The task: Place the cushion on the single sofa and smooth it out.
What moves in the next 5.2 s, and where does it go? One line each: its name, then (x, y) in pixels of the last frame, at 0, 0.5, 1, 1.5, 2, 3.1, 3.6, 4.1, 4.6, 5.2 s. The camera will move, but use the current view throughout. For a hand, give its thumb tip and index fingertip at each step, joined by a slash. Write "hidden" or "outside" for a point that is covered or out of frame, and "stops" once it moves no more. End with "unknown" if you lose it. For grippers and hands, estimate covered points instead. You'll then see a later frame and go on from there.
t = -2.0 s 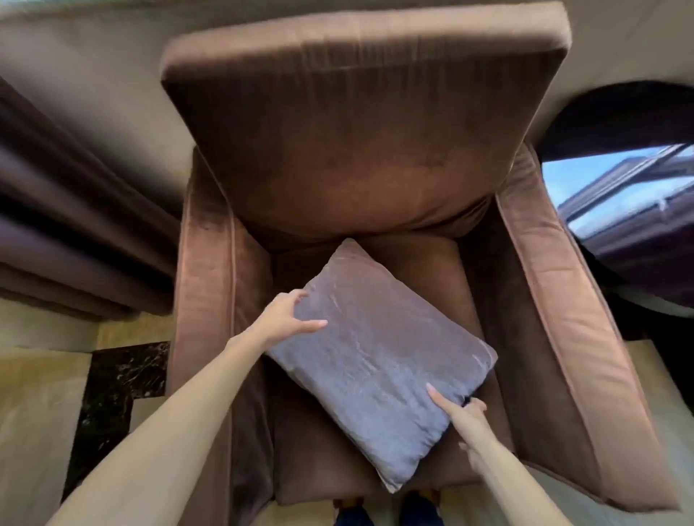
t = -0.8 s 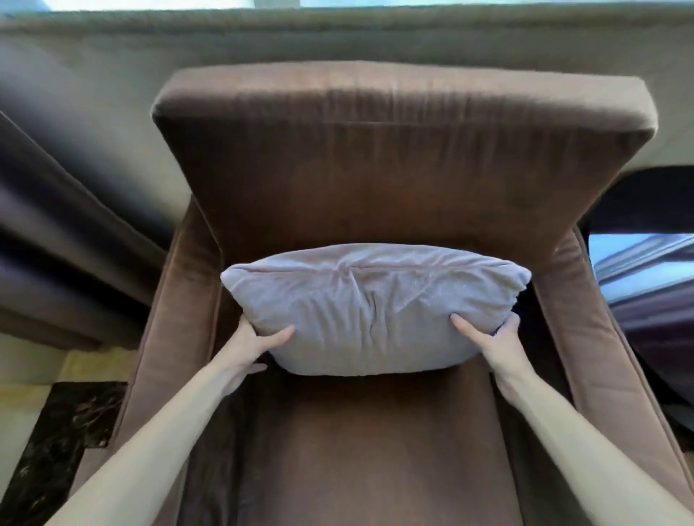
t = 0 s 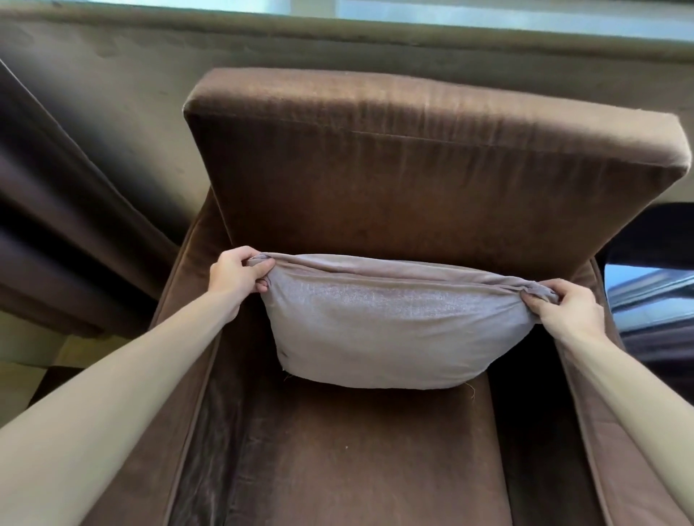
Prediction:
gray velvet cushion: (396, 323) (355, 325) (342, 326) (342, 319) (354, 311) (376, 303) (429, 320) (412, 323) (431, 327) (415, 330)
left hand: (270, 262)/(267, 266) (242, 291)/(250, 296) (260, 335)/(285, 338) (262, 350)/(289, 362) (257, 345)/(294, 356) (256, 264)/(253, 261) (441, 271)/(427, 250) (507, 287)/(510, 279) (510, 295)/(494, 263) (308, 260)/(311, 255)
right hand: (525, 292)/(527, 290) (466, 294)/(454, 267) (240, 277)/(247, 272) (249, 253)/(246, 254) (250, 265)/(249, 265) (504, 294)/(503, 287) (519, 324)/(503, 329) (465, 383)/(465, 380) (497, 377)/(490, 362) (517, 273)/(517, 269)

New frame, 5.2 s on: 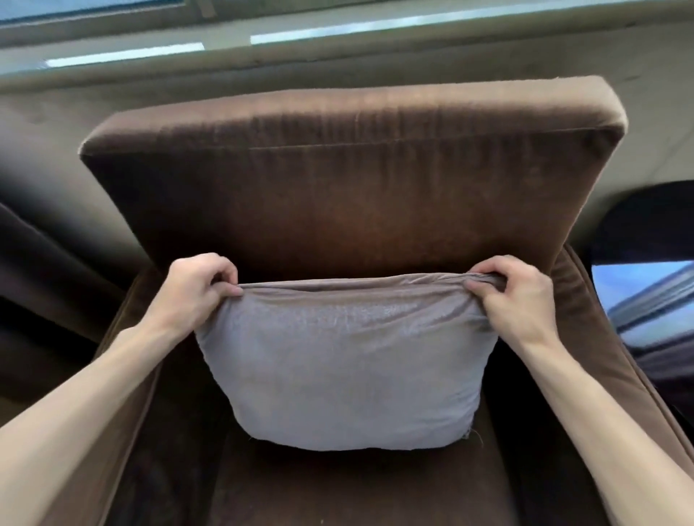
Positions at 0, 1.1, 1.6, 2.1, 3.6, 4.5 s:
left hand: (234, 296)/(231, 289) (270, 365)/(274, 331) (262, 383)/(290, 364) (303, 429)/(333, 411) (269, 436)/(281, 420) (244, 364)/(259, 348)
right hand: (470, 282)/(469, 276) (424, 347)/(437, 327) (413, 395)/(391, 365) (366, 418)/(349, 404) (406, 416)/(401, 417) (438, 330)/(432, 334)

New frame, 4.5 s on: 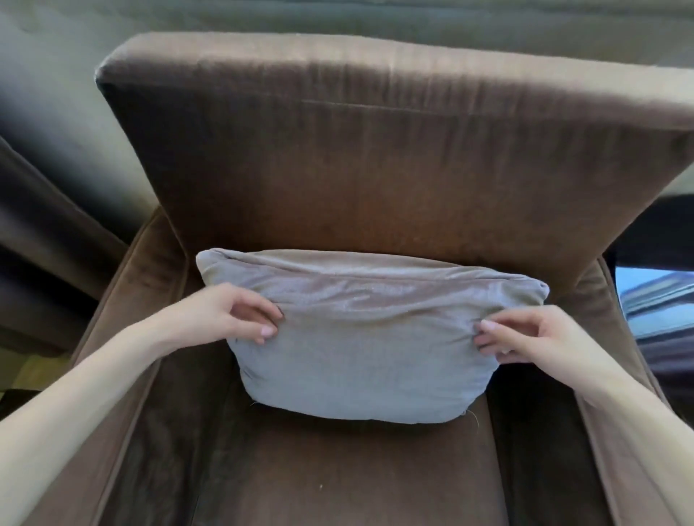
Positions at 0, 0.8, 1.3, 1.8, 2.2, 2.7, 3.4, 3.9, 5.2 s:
gray velvet cushion: (369, 336) (366, 341) (362, 341) (365, 341) (343, 345) (353, 343) (331, 336) (357, 342) (367, 348)
left hand: (272, 336)/(287, 320) (278, 279)/(274, 270) (228, 261)/(223, 262) (181, 253)/(197, 256) (205, 354)/(241, 359) (223, 368)/(255, 388) (209, 256)/(210, 253) (391, 271)/(378, 262) (295, 274)/(287, 272)
right hand: (484, 321)/(471, 324) (429, 292)/(437, 284) (507, 301)/(507, 292) (474, 283)/(441, 262) (194, 283)/(213, 264) (203, 270)/(210, 272) (511, 303)/(503, 292) (507, 394)/(503, 353) (503, 288)/(501, 280)

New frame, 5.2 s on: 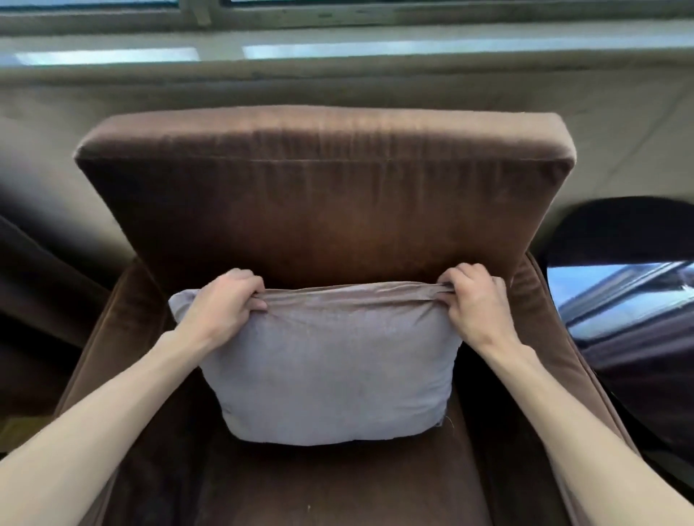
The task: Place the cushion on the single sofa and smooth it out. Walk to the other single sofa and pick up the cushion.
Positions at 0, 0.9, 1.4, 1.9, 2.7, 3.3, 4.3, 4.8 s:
gray velvet cushion: (331, 363) outside outside outside outside hidden hidden hidden

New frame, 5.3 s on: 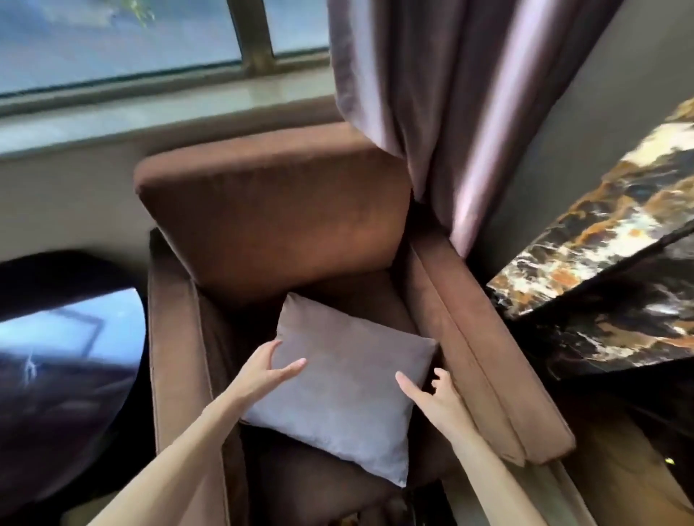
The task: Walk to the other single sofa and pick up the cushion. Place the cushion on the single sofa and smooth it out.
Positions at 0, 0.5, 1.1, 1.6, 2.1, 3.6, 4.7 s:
gray velvet cushion: (342, 385) (342, 381) (339, 352) (311, 284) (315, 289) (319, 286) (300, 284)
left hand: (310, 363)/(284, 344) (302, 350)/(265, 338) (281, 338)/(268, 340) (263, 315)/(246, 301) (236, 295)/(228, 291) (229, 333)/(249, 331) (237, 287)/(230, 275)
right hand: (396, 380)/(432, 372) (377, 375)/(408, 385) (380, 350)/(409, 340) (355, 276)/(377, 255) (372, 264)/(384, 248) (207, 293)/(217, 290) (314, 270)/(314, 256)

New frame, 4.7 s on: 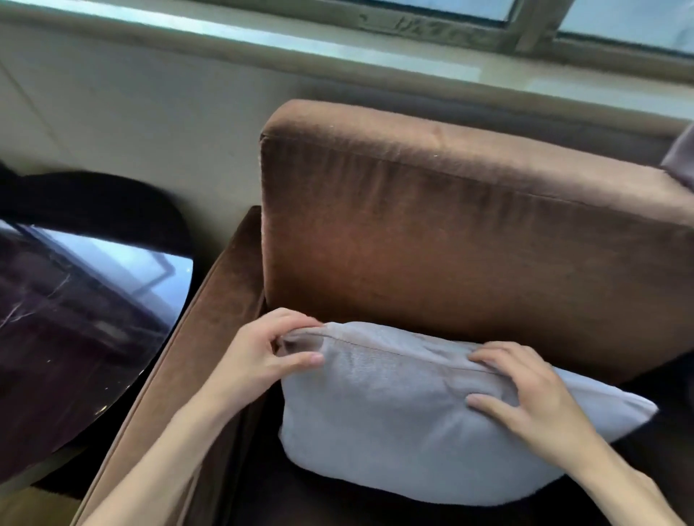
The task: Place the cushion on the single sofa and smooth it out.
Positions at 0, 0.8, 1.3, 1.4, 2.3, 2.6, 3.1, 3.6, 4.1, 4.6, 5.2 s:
gray velvet cushion: (434, 415) (455, 419) (388, 403) (419, 411) (475, 433) (443, 417) (434, 423) (434, 414) (430, 405) (423, 404) (428, 410)
left hand: (325, 359)/(323, 330) (300, 334)/(285, 322) (654, 446)/(604, 365) (647, 468)/(623, 389) (453, 433)/(464, 404) (387, 387)/(410, 359) (415, 460)/(437, 433) (345, 428)/(365, 400) (372, 451)/(403, 429) (387, 522)/(400, 506) (342, 479)/(340, 479)
right hand: (469, 400)/(470, 367) (622, 382)/(624, 385) (540, 495)/(520, 458) (518, 511)/(501, 465) (536, 456)/(514, 435) (465, 404)/(462, 370) (428, 448)/(437, 411) (523, 474)/(534, 450) (498, 474)/(483, 440) (441, 513)/(427, 490) outside

